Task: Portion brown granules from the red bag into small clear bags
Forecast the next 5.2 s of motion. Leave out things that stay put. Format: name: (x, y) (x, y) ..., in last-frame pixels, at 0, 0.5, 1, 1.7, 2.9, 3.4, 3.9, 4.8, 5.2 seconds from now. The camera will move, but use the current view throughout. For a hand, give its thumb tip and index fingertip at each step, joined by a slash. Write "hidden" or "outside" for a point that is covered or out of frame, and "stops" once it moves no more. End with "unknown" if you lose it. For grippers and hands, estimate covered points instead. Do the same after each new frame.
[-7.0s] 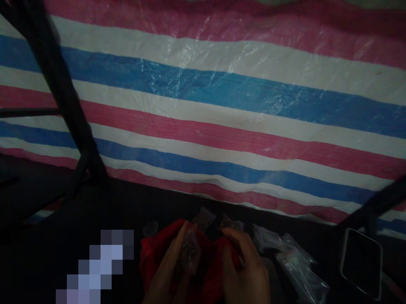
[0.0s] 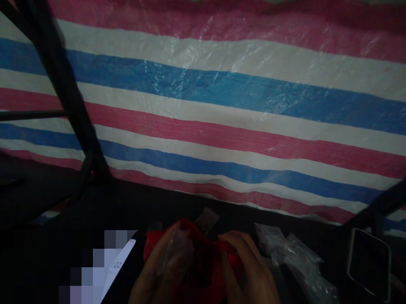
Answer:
red plastic bag of brown granules: (195, 262) hidden hidden hidden (187, 262) stops
small clear zip bag: hidden (174, 261) (280, 236) hidden hidden hidden hidden hidden hidden
small clear zip bag: (206, 220) (206, 220) (206, 220) (206, 220) (186, 241) (184, 245) (170, 242) (177, 259) (180, 259)
right hand: (227, 254)/(215, 241) (193, 263)/(189, 248) (281, 237)/(288, 236) (234, 218)/(232, 211) (196, 256)/(190, 247) (196, 245)/(185, 247) (211, 267)/(191, 261) (219, 256)/(197, 252) (199, 280)/(185, 240)

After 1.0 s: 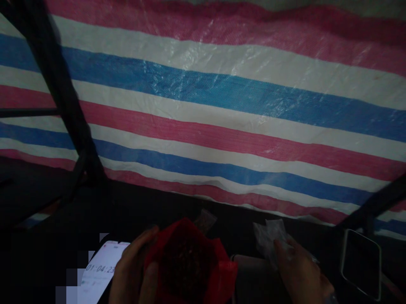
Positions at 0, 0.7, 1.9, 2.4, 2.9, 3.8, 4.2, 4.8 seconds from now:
small clear zip bag: (204, 221) (204, 221) (184, 243) (182, 247) (167, 244) (175, 261) (178, 261) (189, 247)
right hand: (278, 238)/(285, 237) (232, 219)/(230, 212) (194, 258)/(188, 249) (195, 247)/(184, 249) (209, 269)/(189, 263) (217, 258)/(195, 254) (197, 282)/(183, 242) (199, 259)/(193, 243)

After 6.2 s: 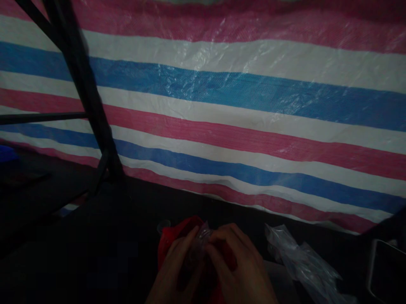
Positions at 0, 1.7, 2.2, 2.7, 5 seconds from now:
red plastic bag of brown granules: (195, 258) (195, 262) (190, 263) (182, 266) (186, 301)
small clear zip bag: (201, 240) (258, 229) stops
left hand: (196, 256)/(198, 228) (171, 241)/(168, 230) unknown
right hand: (210, 248)/(204, 247) (223, 264)/(212, 254) (223, 247)/(215, 230) (227, 273)/(211, 237) (260, 277)/(246, 265)

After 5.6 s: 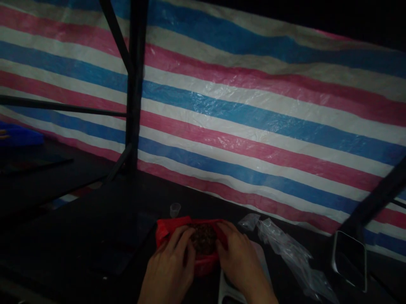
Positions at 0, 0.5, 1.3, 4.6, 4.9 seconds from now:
left hand: (184, 242)/(195, 233) (185, 236)/(195, 222) (180, 241)/(184, 212) outside/(249, 278) outside/(247, 273)
right hand: (222, 240)/(212, 222) (232, 249)/(213, 223) (235, 255)/(218, 233) outside outside

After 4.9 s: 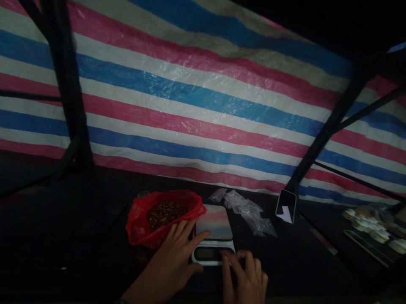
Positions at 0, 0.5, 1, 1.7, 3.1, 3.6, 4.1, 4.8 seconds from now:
small clear plastic cup: (143, 194) (143, 194) (143, 194) (143, 194) (143, 194) (143, 194) (141, 191) (241, 225)
left hand: (191, 263)/(209, 232) (194, 260)/(209, 233) (197, 248)/(209, 237) (196, 239)/(210, 235) (199, 236)/(213, 235) (186, 245)/(205, 243) unknown
right hand: (224, 258)/(221, 252) (225, 252)/(221, 250) (247, 259)/(241, 256) (235, 256)/(229, 251) (236, 258)/(228, 249) unknown

